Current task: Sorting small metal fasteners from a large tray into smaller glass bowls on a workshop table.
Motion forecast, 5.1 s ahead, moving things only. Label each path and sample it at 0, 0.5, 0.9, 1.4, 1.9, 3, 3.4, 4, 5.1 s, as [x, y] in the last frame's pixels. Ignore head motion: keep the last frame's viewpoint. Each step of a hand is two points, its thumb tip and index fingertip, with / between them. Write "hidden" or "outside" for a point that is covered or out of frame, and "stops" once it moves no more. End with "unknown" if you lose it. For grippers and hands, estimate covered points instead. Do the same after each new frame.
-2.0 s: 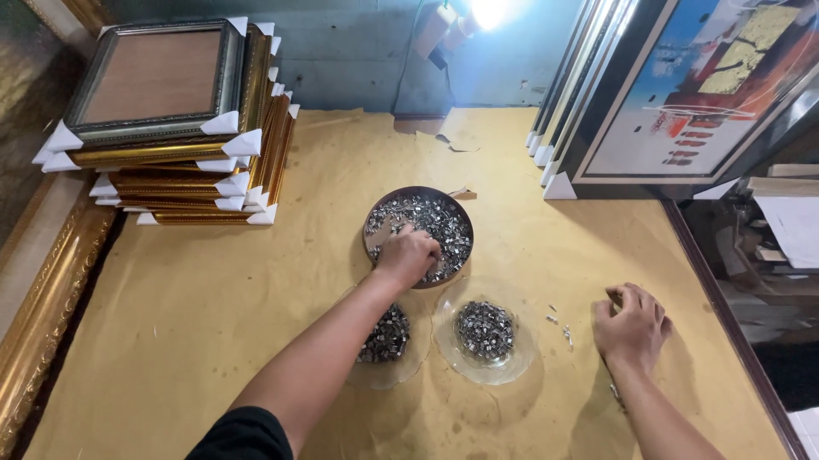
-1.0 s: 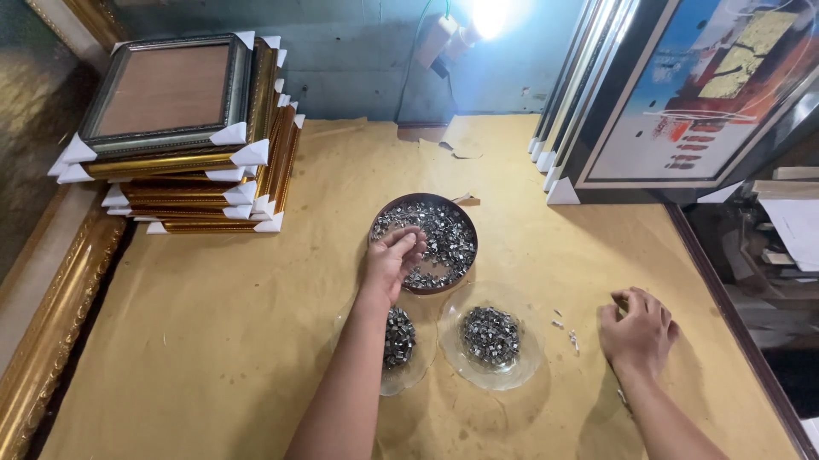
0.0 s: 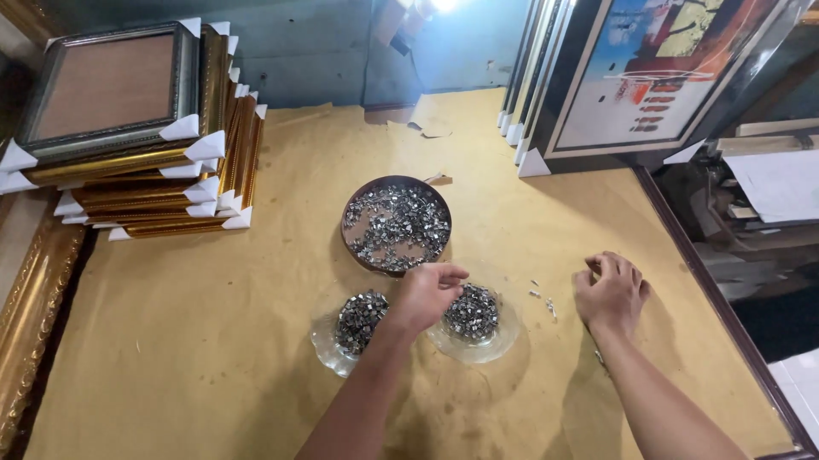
pinch of small metal fasteners: hidden hidden hidden hidden hidden [419, 234] [432, 230] [427, 230] [455, 277]
left hand: [459, 295]/[467, 275] [425, 251]/[435, 232] [395, 227]/[399, 221] [414, 230]/[418, 231] [412, 245]/[411, 242] [416, 237]/[422, 238] [405, 229]/[425, 240] [416, 234]/[414, 247] [455, 281]/[475, 277]

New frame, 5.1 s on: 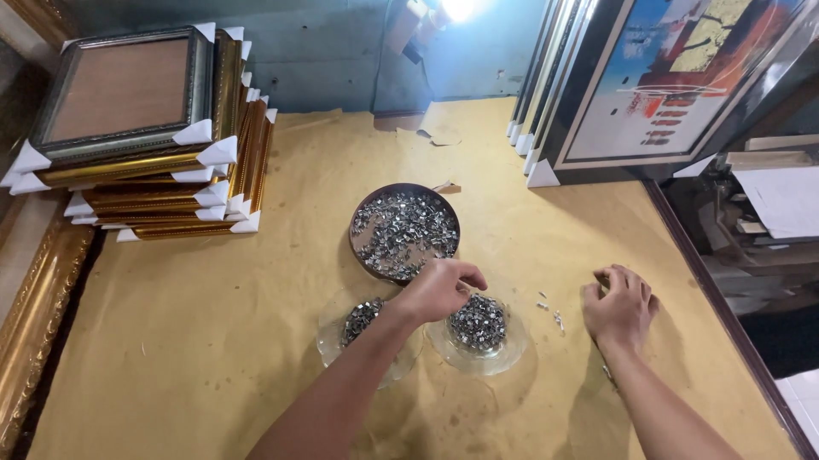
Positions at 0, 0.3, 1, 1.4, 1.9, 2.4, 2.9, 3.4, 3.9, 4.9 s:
left hand: [465, 292]/[486, 289] [432, 261]/[450, 257] [423, 252]/[425, 250] [416, 243]/[419, 244] [411, 251]/[413, 250] [409, 249]/[418, 248] [421, 259]/[420, 263] [410, 244]/[412, 247] [406, 251]/[423, 250] [454, 271]/[468, 259]

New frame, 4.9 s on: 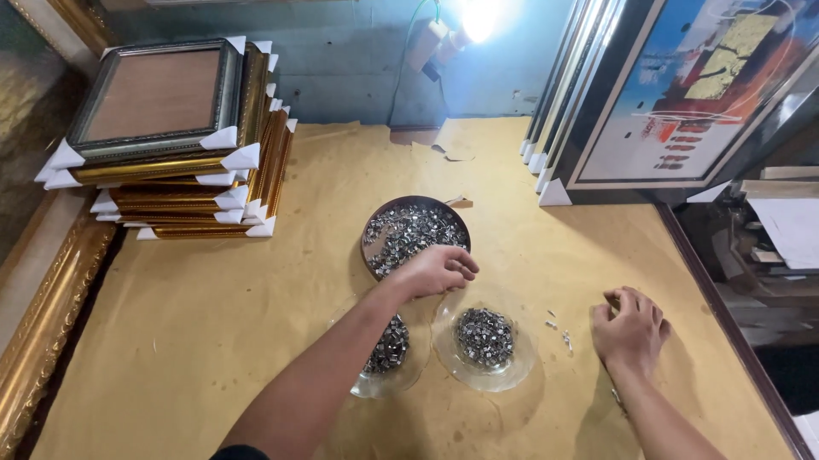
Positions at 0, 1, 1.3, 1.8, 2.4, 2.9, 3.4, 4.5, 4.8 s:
left hand: [463, 285]/[477, 274] [436, 242]/[441, 236] [436, 243]/[460, 249] [437, 250]/[435, 250] [439, 251]/[442, 255] [450, 270]/[447, 271] [435, 261]/[448, 268] [438, 247]/[445, 251] [455, 256]/[454, 254]

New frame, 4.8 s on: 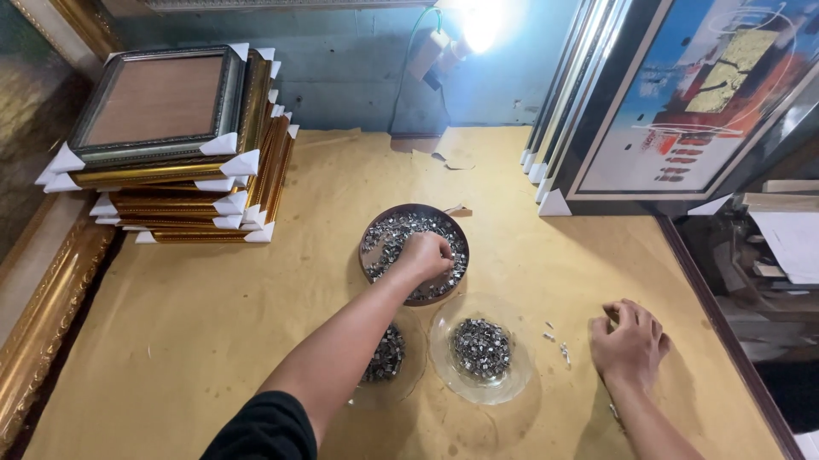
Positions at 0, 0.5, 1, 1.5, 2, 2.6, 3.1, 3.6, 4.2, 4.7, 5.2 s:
pinch of small metal fasteners: [449, 259] [456, 266] [455, 291] hidden hidden hidden hidden hidden hidden hidden hidden
left hand: [452, 264]/[452, 262] [459, 274]/[456, 271] [441, 300]/[467, 282] [431, 267]/[435, 263] [447, 260]/[442, 264] [449, 253]/[450, 262] [417, 250]/[428, 245] [436, 261]/[435, 252] [423, 256]/[427, 264] [445, 260]/[443, 266] [468, 292]/[478, 285]

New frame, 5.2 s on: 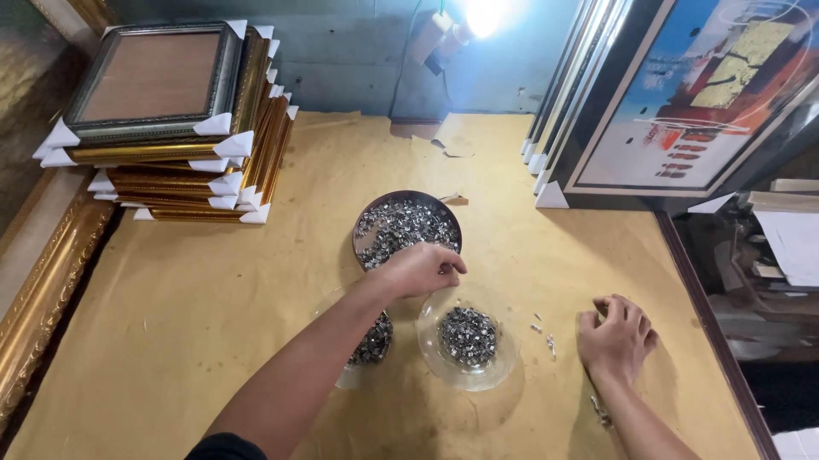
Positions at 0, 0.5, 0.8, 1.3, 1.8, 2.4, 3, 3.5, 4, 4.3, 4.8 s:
left hand: [455, 281]/[465, 274] [407, 256]/[418, 256] [427, 262]/[429, 255] [421, 253]/[415, 254] [410, 251]/[418, 251] [421, 252]/[422, 260] [454, 282]/[463, 281] [430, 246]/[444, 233] [443, 257]/[448, 249] [437, 241]/[429, 242] [446, 242]/[453, 237]

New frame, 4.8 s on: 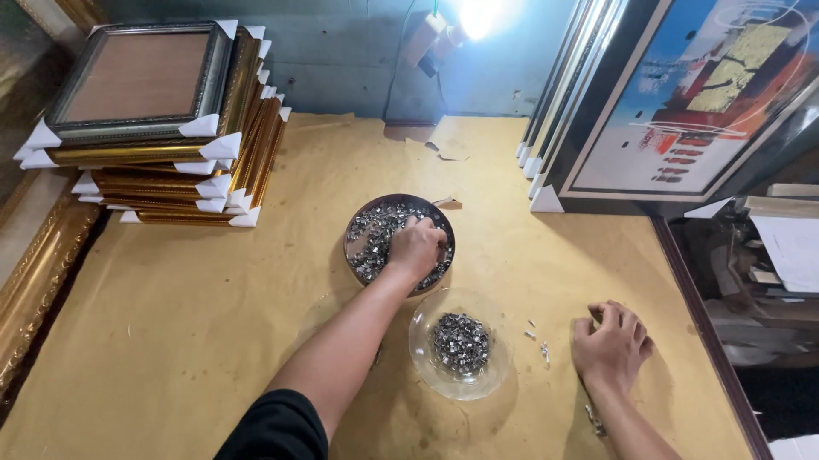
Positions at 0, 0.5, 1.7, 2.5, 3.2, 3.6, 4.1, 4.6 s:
left hand: [438, 247]/[445, 241] [437, 248]/[428, 243] [427, 255]/[430, 258] [445, 310]/[454, 305] [275, 299]/[270, 277] stops
right hand: [588, 322]/[588, 314] [588, 322]/[587, 314] [588, 323]/[588, 314] [586, 323]/[592, 313] [585, 326]/[587, 317] [583, 329]/[575, 314] [556, 303]/[555, 308] [432, 249]/[428, 244]

